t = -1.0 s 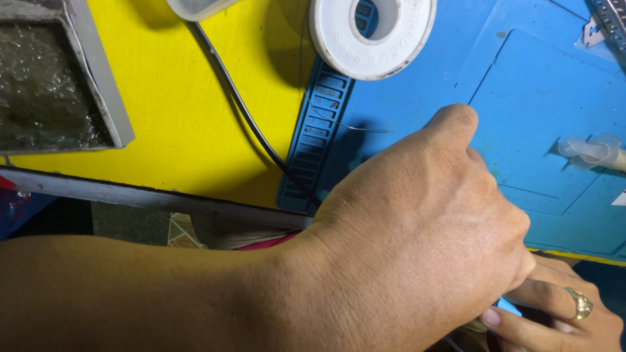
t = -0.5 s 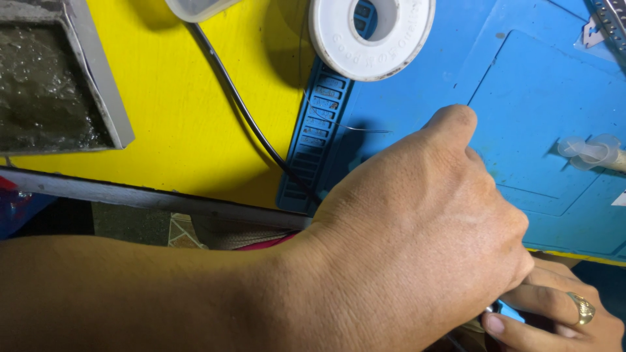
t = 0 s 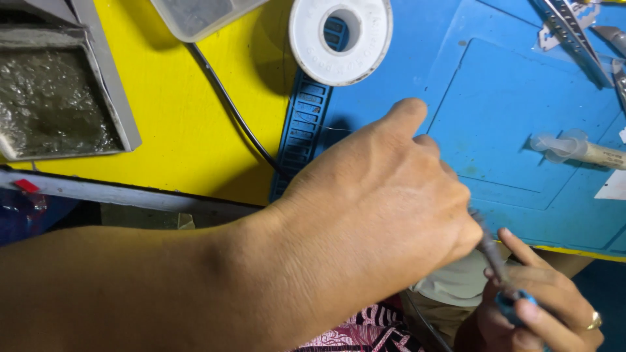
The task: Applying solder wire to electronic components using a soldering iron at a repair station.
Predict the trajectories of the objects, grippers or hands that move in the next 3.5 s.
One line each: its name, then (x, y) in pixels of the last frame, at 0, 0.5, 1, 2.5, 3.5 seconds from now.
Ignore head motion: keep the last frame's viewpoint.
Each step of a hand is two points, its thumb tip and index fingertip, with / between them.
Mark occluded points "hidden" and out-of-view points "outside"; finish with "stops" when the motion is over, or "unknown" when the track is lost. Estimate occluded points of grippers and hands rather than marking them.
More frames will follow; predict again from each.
soldering iron with blue handle: (513, 299) (575, 334) outside outside outside
left hand: (428, 229)/(414, 253) (382, 199)/(370, 224) (393, 259)/(371, 251) (86, 241)/(117, 240) unknown
right hand: (525, 329)/(518, 299) outside/(600, 328) outside unknown

